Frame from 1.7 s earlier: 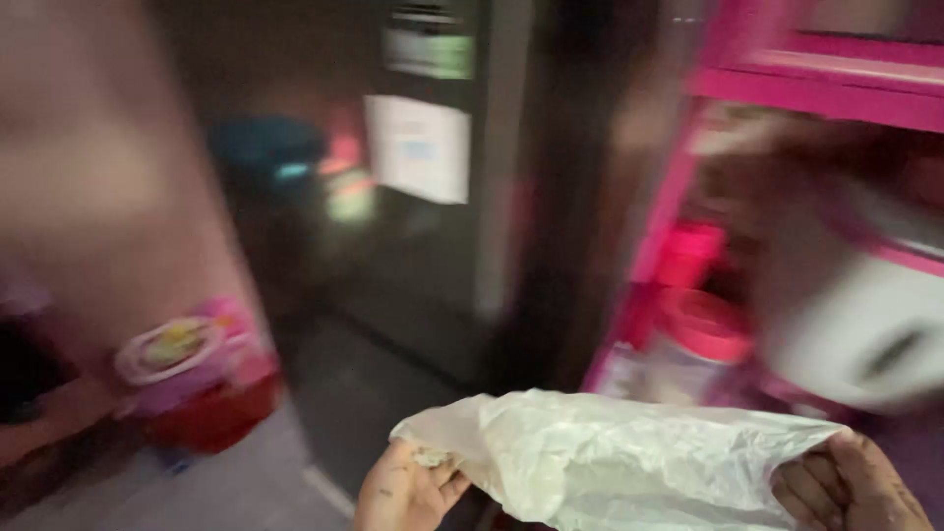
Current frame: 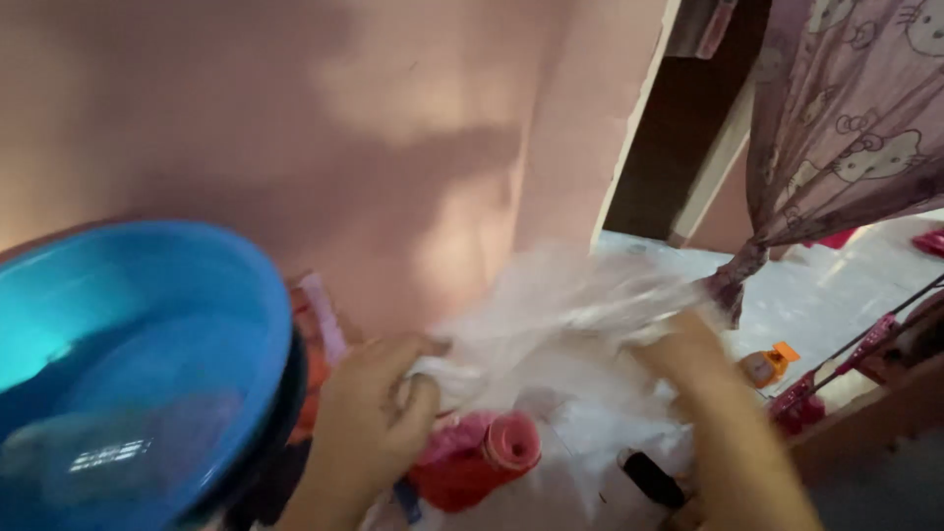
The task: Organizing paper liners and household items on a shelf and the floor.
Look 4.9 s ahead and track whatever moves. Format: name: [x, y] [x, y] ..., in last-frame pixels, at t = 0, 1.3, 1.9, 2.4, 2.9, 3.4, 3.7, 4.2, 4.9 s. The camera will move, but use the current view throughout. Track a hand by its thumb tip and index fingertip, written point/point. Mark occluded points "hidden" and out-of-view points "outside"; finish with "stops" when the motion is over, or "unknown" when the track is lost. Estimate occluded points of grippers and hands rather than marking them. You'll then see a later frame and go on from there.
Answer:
white plastic bag: [568, 347] [700, 204] [786, 94] [921, 92] outside outside outside outside [919, 421]
left hand: [422, 379]/[436, 350] [700, 175]/[684, 192] [817, 92]/[807, 104] [922, 82]/[906, 91] outside outside outside outside outside
right hand: outside/[560, 519] [757, 180]/[765, 174] [927, 191]/[927, 202] [933, 149]/[922, 154] outside outside outside [943, 342]/outside [900, 429]/[932, 440]

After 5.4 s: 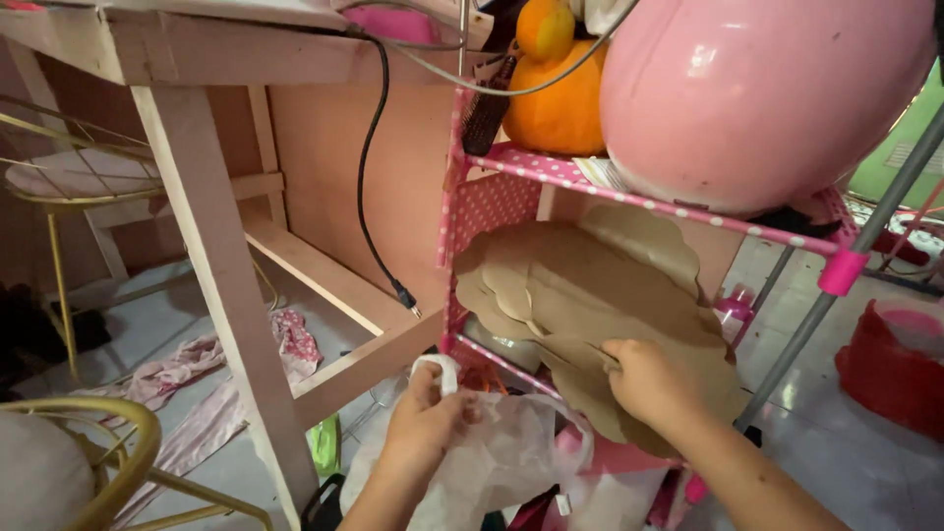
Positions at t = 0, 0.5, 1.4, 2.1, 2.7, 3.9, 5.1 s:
white plastic bag: [487, 454] [495, 478] [462, 442] [463, 441] [512, 455] hidden [465, 500]
stack of brown scalloped paper liners: [583, 295] [583, 295] [589, 293] [588, 301] [569, 324] [517, 381] [523, 368]
brown scalloped paper liner: [649, 395] [618, 364] [651, 476] stops
left hand: [469, 393]/[463, 376] [468, 405]/[464, 396] [447, 378]/[446, 378] [447, 370]/[443, 370] [447, 331]/[489, 339] [444, 408]/[457, 400] [426, 354]/[458, 357]
right hand: [607, 370]/[601, 353] [578, 409]/[592, 395] [545, 282]/[539, 278] [534, 306]/[534, 279] [578, 378]/[557, 337] [628, 331]/[620, 326] [621, 374]/[600, 364]

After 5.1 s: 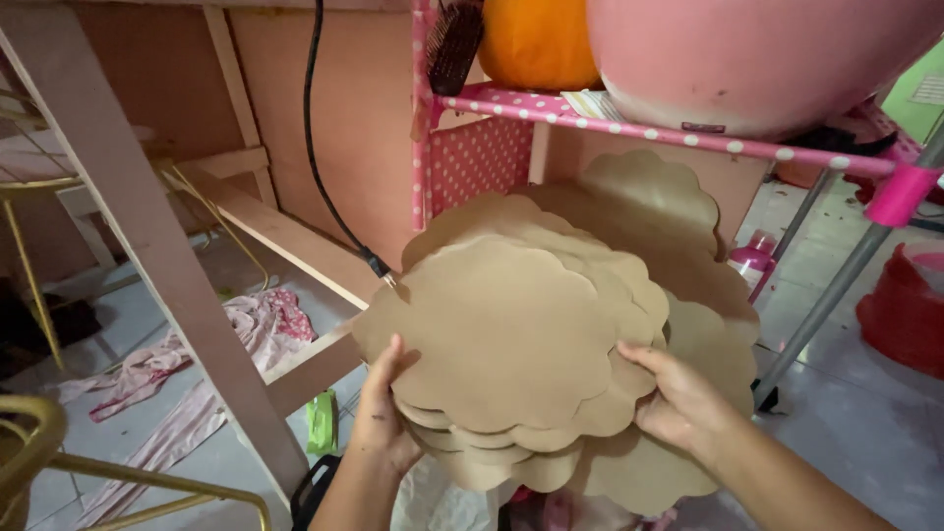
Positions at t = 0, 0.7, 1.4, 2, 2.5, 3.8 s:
white plastic bag: [447, 499] [449, 505] [467, 507] hidden hidden [354, 510]
stack of brown scalloped paper liners: [509, 347] [530, 340] [531, 338] [511, 354] [510, 403] [501, 367]
left hand: [395, 339]/[436, 339] [452, 374]/[471, 365] [451, 373]/[467, 363] [442, 408]/[451, 378] [409, 456]/[415, 397] [431, 434]/[435, 397]
right hand: [621, 347]/[598, 337] [661, 311]/[595, 307] [613, 313]/[600, 314] [664, 272]/[615, 278] [594, 295]/[590, 306] [583, 341]/[613, 301]

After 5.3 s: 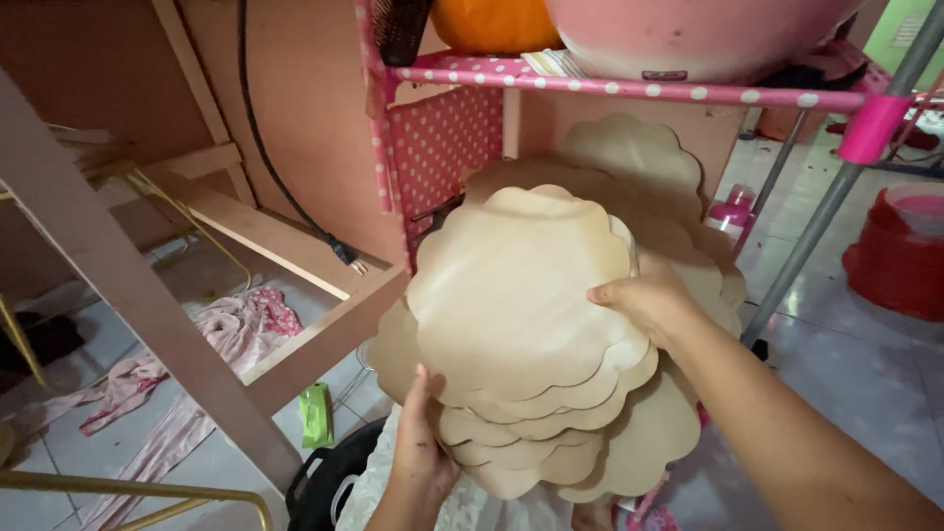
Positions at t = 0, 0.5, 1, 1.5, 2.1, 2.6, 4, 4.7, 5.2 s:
white plastic bag: [457, 504] [440, 496] [364, 490] [423, 502] [445, 503] [401, 505] [310, 530] [396, 499] [349, 464]
stack of brown scalloped paper liners: [519, 324] [492, 339] [488, 340] [490, 335] [472, 337] [439, 346] [417, 381] [555, 323] [474, 480]
left hand: [421, 367]/[455, 360] [445, 392]/[443, 370] [428, 390]/[437, 371] [397, 376]/[425, 373] [328, 354]/[404, 325] [329, 328]/[388, 311] [408, 382]/[462, 369] [336, 366]/[340, 363] [379, 352]/[383, 358]
right hand: [590, 293]/[589, 260] [574, 285]/[609, 259] [610, 264]/[603, 252] [590, 275]/[568, 288] [590, 310]/[557, 322] [561, 338]/[525, 350] outside/[464, 391] [616, 404]/[613, 351] [574, 504]/[526, 420]

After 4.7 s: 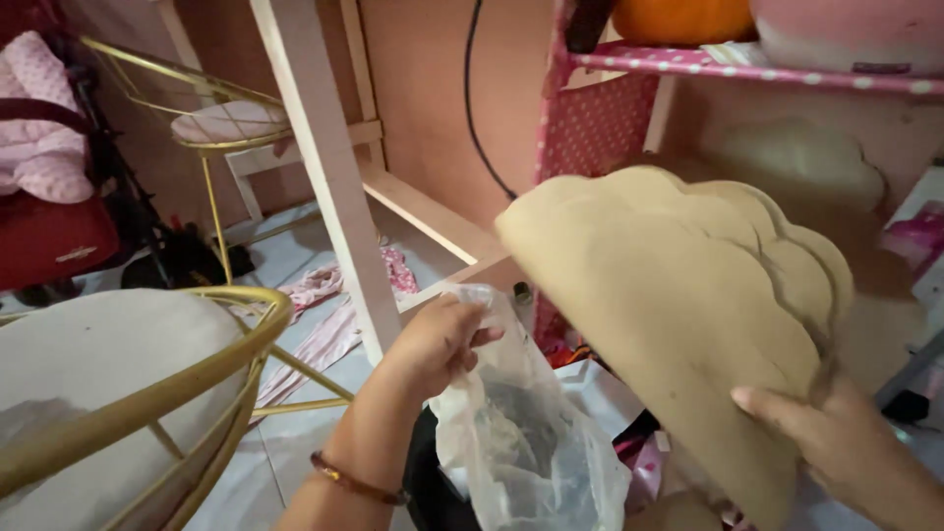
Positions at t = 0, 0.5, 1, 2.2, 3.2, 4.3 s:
white plastic bag: [516, 428] [490, 384] [561, 331] [514, 382] [493, 421] [482, 429]
stack of brown scalloped paper liners: [686, 310] [580, 436] [579, 371] [479, 410] [486, 421] hidden
brown scalloped paper liner: hidden hidden hidden outside [704, 311] [491, 270]
left hand: [482, 306]/[484, 306] [530, 296]/[527, 305] [671, 447]/[659, 413] [459, 319]/[453, 321] [470, 342]/[465, 366] [422, 301]/[426, 265]
right hand: [743, 395]/[743, 347] [677, 481]/[640, 394] [588, 398]/[580, 387] [648, 504]/[635, 498] [839, 231]/[814, 226] [683, 342]/[710, 294]

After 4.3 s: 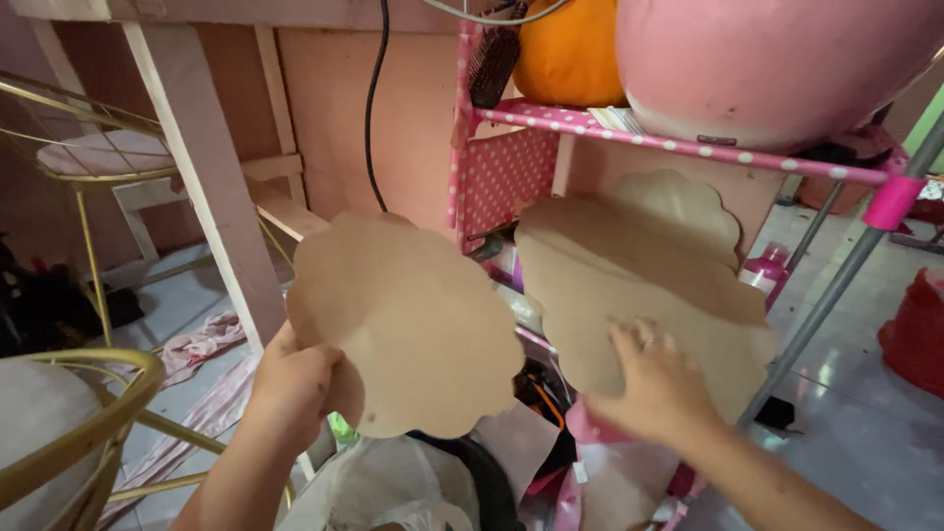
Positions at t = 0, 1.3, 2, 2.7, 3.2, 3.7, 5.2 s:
white plastic bag: [406, 487] [393, 513] [397, 506] [401, 506] [396, 512] [372, 517] outside
brown scalloped paper liner: [406, 324] [458, 395] [418, 357] [437, 352] [442, 388] [410, 366] [443, 478]
brown scalloped paper liner: [642, 310] [475, 292] [414, 348] [437, 344] [424, 352] [407, 362] [437, 483]
brown scalloped paper liner: hidden [627, 296] [627, 296] [618, 301] [453, 349] [401, 361] [423, 493]
left hand: [339, 352]/[344, 313] [411, 385]/[408, 351] [359, 382]/[350, 355] [373, 378]/[364, 352] [374, 372]/[382, 347] [355, 372]/[348, 334] [425, 438]/[422, 415]
right hand: [597, 378]/[617, 330] [514, 402]/[491, 376] [562, 356]/[567, 322] [639, 328]/[625, 297] [536, 415]/[502, 377] [500, 451]/[460, 380] [447, 470]/[440, 410]

